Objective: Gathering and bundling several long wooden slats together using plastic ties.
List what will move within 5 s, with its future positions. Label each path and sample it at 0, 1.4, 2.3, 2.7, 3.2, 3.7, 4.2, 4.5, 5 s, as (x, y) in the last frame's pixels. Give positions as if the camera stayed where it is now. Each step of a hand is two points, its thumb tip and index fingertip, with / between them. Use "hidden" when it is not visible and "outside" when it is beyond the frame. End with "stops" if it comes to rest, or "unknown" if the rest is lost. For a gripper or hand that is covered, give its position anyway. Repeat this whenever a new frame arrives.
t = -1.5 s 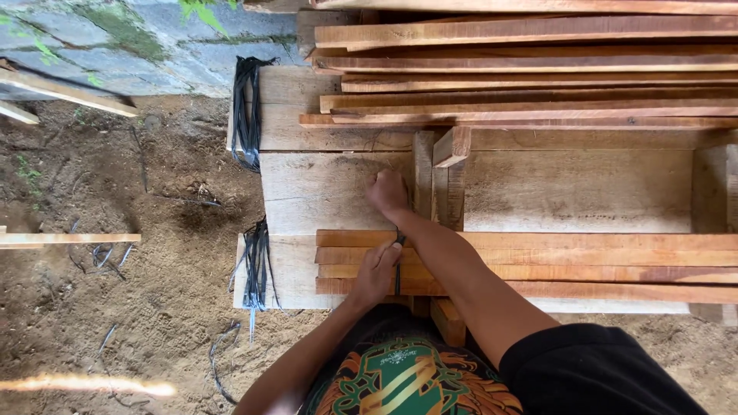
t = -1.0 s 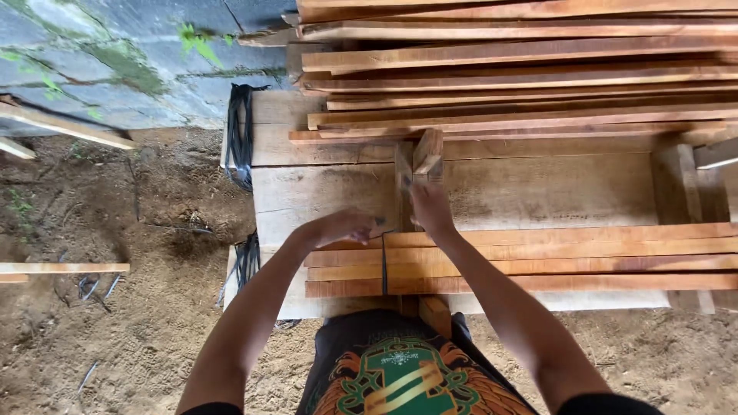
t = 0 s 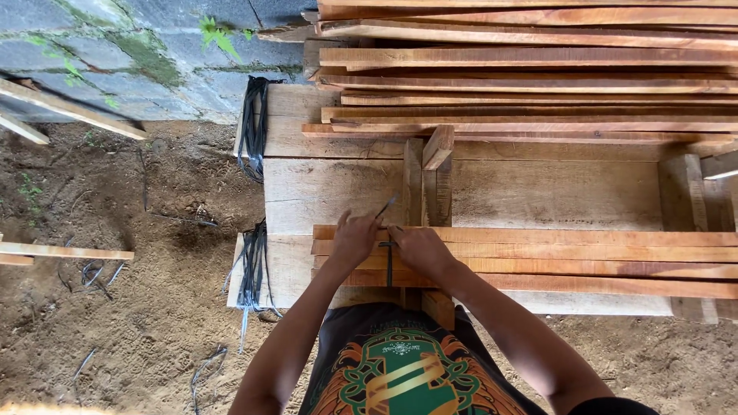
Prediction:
black plastic tie: (389, 243) (388, 239) (388, 235) (388, 232) (386, 226) (388, 229) (389, 231) (388, 238) (387, 239)
right hand: (402, 243)/(394, 228) (401, 245)/(391, 229) (396, 241)/(390, 233) (399, 197)/(399, 215) (376, 175)/(377, 159) (393, 229)/(389, 217) (391, 224)/(393, 225) stops

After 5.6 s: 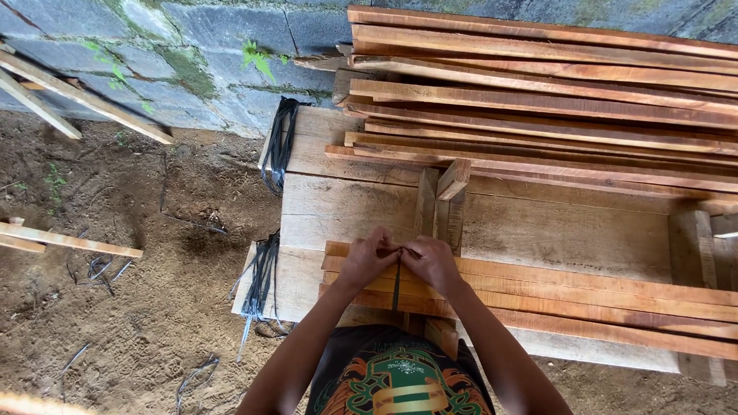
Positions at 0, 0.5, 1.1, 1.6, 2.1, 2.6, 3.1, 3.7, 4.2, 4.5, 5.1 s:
black plastic tie: (399, 261) (400, 259) (398, 257) (400, 252) (399, 260) (394, 259) (407, 263) (410, 250) stops
left hand: (399, 255)/(389, 245) (401, 253)/(390, 244) (397, 249)/(386, 238) (395, 249)/(396, 246) (401, 248)/(395, 247) (392, 264)/(388, 268) (351, 260)/(340, 241) (300, 265)/(301, 261) (272, 269)/(264, 273) (285, 270)/(275, 273) (268, 264)/(269, 266)
right hand: (402, 251)/(404, 250) (403, 250)/(402, 250) (404, 250)/(400, 246) (404, 246)/(402, 248) (401, 246)/(401, 244) (394, 220)/(401, 223) (391, 212)/(401, 209) (348, 259)/(353, 243) (347, 255)/(352, 243) (350, 256)/(355, 244) (348, 262)/(356, 248)

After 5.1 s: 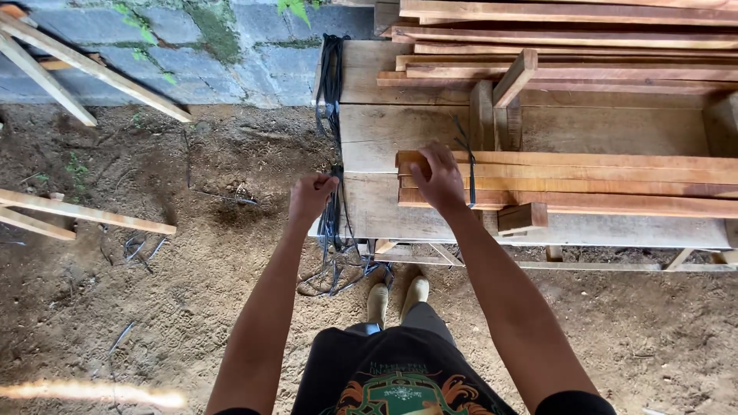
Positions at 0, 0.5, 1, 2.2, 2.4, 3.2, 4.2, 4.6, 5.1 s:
black plastic tie: (331, 202) (385, 128) (619, 106) outside (714, 120) (692, 134) (717, 166) outside outside
left hand: (331, 178)/(330, 184) (351, 89)/(356, 95) (528, 54)/(527, 55) (706, 186)/(704, 139) (701, 190)/(699, 145) (703, 218)/(693, 188) (684, 218)/(684, 218) outside outside
right hand: (412, 164)/(419, 149) (408, 138)/(407, 160) (721, 163)/(713, 177) outside (721, 127)/(716, 137) (705, 140)/(696, 149) (722, 126)/(711, 127) outside outside

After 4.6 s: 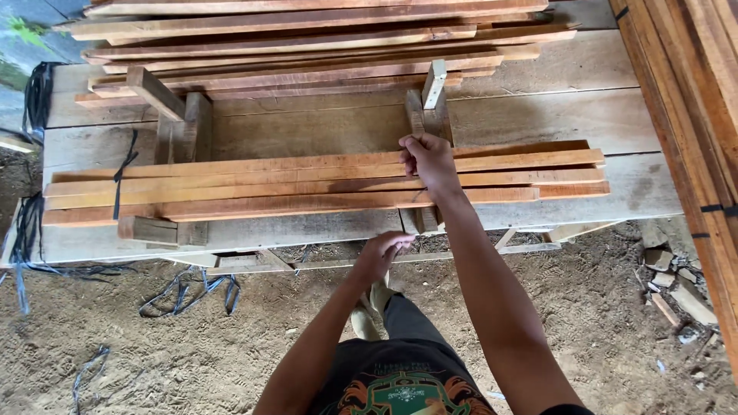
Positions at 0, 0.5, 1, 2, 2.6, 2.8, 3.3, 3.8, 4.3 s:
black plastic tie: (404, 213) (396, 161) (388, 133) (402, 131) (387, 142) (386, 143) (396, 147) (393, 141) (394, 154)
left hand: (398, 246)/(412, 238) (390, 180)/(399, 170) (388, 118)/(389, 127) (395, 138)/(403, 147) (383, 132)/(391, 135) (380, 131)/(387, 132) (370, 145)/(373, 149) (367, 127)/(374, 130) (384, 148)/(393, 159)
right hand: (409, 143)/(401, 145) (416, 110)/(394, 97) (410, 93)/(406, 90) (403, 108)/(405, 111) (399, 135)/(391, 129) (398, 138)/(391, 134) (402, 133)/(401, 133) (396, 98)/(391, 107) (382, 112)/(386, 122)

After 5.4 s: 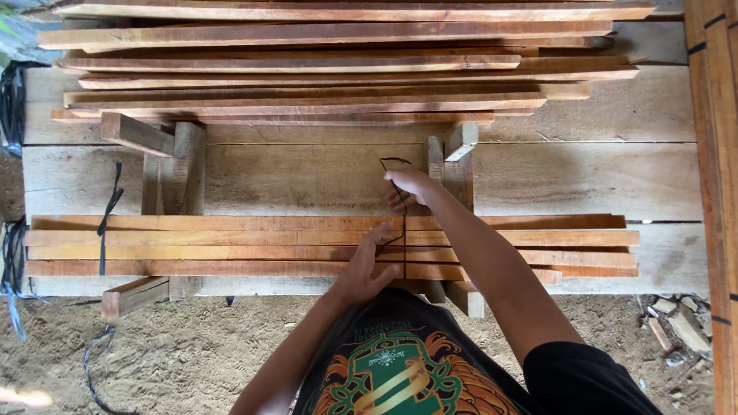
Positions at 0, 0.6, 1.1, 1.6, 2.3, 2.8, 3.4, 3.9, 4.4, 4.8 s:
left hand: (392, 259)/(392, 229) (362, 217)/(379, 209) (402, 242)/(406, 241) (398, 241)/(403, 244) (395, 225)/(406, 231) (396, 222)/(405, 230) (401, 227)/(410, 231) (400, 223)/(409, 225) (397, 192)/(403, 194) (398, 188)/(402, 185)
right hand: (384, 177)/(391, 184) (409, 162)/(398, 176) (404, 165)/(398, 173) (399, 166)/(395, 173) (387, 173)/(397, 181) (387, 173)/(393, 181) (383, 177)/(392, 186) (405, 164)/(410, 178) (432, 231)/(431, 231) (435, 242)/(420, 230)

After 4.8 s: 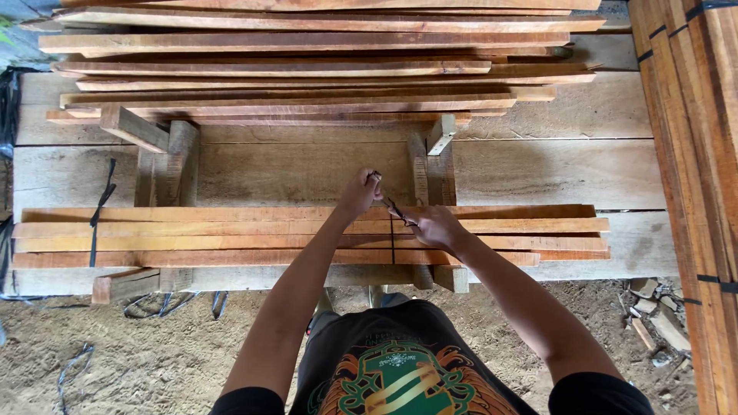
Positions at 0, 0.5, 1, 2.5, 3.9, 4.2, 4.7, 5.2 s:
left hand: (375, 177)/(379, 175) (385, 199)/(379, 203) (385, 193)/(387, 193) (386, 199)/(379, 202) (357, 199)/(350, 195) (387, 205)/(388, 201) (387, 209)/(383, 209) (385, 206)/(380, 211)
right hand: (411, 224)/(397, 213) (412, 225)/(398, 211) (411, 231)/(402, 219) (379, 211)/(379, 199) (390, 204)/(388, 201) (391, 205)/(394, 205) (391, 204)/(394, 206) (378, 193)/(389, 195)

